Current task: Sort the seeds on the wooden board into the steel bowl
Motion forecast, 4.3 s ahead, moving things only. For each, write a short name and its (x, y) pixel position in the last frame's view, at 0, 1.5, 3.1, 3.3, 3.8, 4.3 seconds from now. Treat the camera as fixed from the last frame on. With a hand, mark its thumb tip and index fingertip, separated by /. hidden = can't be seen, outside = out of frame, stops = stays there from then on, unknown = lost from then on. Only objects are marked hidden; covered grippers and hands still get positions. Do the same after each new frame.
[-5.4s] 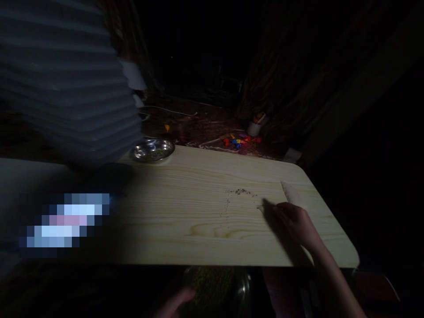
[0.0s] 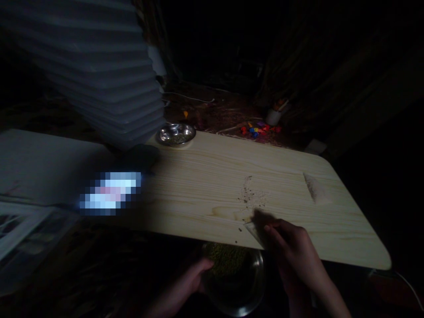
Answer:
large steel bowl of green beans: (233, 278) (230, 276) (228, 266) (228, 268) stops
clear plastic scraper: (258, 235) (254, 239) (242, 199) (244, 204) (241, 209) (279, 199)
scattered small seeds: (249, 197) (250, 196) (235, 201) (235, 205) (233, 209) (238, 210)
left hand: (211, 261)/(215, 260) (208, 258)/(214, 254) (207, 248)/(212, 247) (206, 254)/(208, 254) (209, 257)/(213, 252) (205, 250)/(206, 251)
right hand: (267, 228)/(262, 232) (263, 229)/(260, 237) (249, 195)/(244, 198) (254, 198)/(250, 203) (248, 205)/(244, 209) (292, 196)/(288, 199)

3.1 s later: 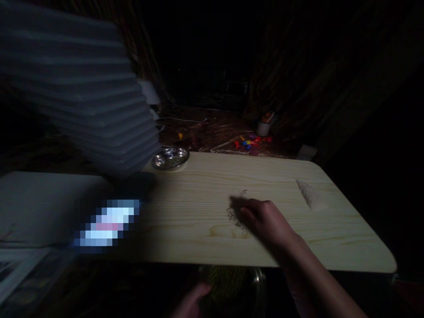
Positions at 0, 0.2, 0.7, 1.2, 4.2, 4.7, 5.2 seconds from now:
clear plastic scraper: (238, 215) (240, 219) (239, 226) (275, 210) (184, 219) (191, 221) (249, 236)
scattered small seeds: (236, 216) (236, 220) (234, 225) (239, 226) (239, 226) (241, 232) (239, 230)
left hand: (208, 273)/(214, 271) (208, 279)/(210, 279) (211, 282)/(215, 277) (207, 275)/(209, 276) unknown
right hand: (244, 210)/(240, 213) (249, 212)/(246, 218) (244, 220)/(242, 224) (286, 206)/(284, 209) (179, 213)/(182, 219) (199, 216)/(206, 225) (252, 223)/(255, 232)

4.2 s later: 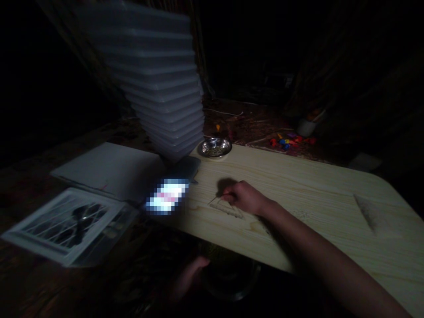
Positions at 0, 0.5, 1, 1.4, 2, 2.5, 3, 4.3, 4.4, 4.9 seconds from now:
large steel bowl of green beans: hidden hidden hidden (262, 292) (264, 296) (269, 298) (269, 300) (267, 301) (267, 300) (266, 298)
clear plastic scraper: (226, 205) (236, 209) (293, 240) (281, 239) (311, 261) (307, 264) (300, 261) (294, 257) (293, 257) (290, 255)
scattered small seeds: (266, 226) (274, 232) (271, 229) (267, 230) (273, 230) (277, 226) (276, 225) (274, 223) stops
right hand: (222, 199)/(224, 205) (245, 207)/(250, 216) (299, 228)/(299, 238) (284, 227)/(284, 238) (319, 255)/(316, 263) (319, 265)/(319, 278) (313, 260)/(308, 268) (306, 254)/(300, 260) (305, 255)/(299, 261) (301, 251)/(296, 258)

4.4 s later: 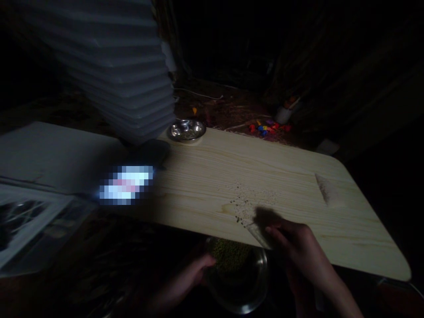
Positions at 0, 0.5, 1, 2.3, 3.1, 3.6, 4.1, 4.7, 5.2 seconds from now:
large steel bowl of green beans: (236, 274) (235, 272) (234, 272) (234, 271) (232, 271) (233, 271) (231, 270) stops
clear plastic scraper: (259, 233) (256, 232) (254, 228) (252, 233) (255, 227) (252, 230) (249, 232) (253, 226) (245, 230)
left hand: (211, 259)/(210, 262) (211, 258)/(212, 260) (212, 259)/(215, 261) (212, 257)/(216, 255) (210, 256)/(213, 256) (212, 257)/(215, 256) (210, 256)/(213, 257) (208, 255)/(212, 254) (205, 255)/(209, 252)
right hand: (269, 230)/(264, 236) (266, 227)/(262, 234) (263, 224)/(258, 228) (263, 228)/(258, 233) (264, 222)/(259, 227) (262, 225)/(256, 228) (259, 226)/(254, 230) (261, 218)/(257, 224) (255, 225)/(250, 229)

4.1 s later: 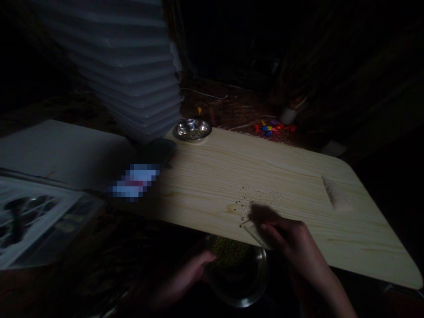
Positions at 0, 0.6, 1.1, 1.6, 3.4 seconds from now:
large steel bowl of green beans: (236, 269) (234, 268) (234, 267) (230, 266) (231, 258)
clear plastic scraper: (255, 232) (259, 226) (251, 231) (238, 233) (250, 224)
scattered small seeds: (248, 201) (248, 199) (249, 199) (247, 196) (265, 197)
left hand: (215, 254)/(218, 256) (213, 253)/(217, 253) (210, 253)/(214, 251) (210, 252)/(213, 249) (207, 248)/(211, 248)
right hand: (265, 227)/(259, 231) (267, 219)/(262, 224) (261, 226)/(255, 230) (248, 231)/(243, 236) (261, 224)/(256, 223)

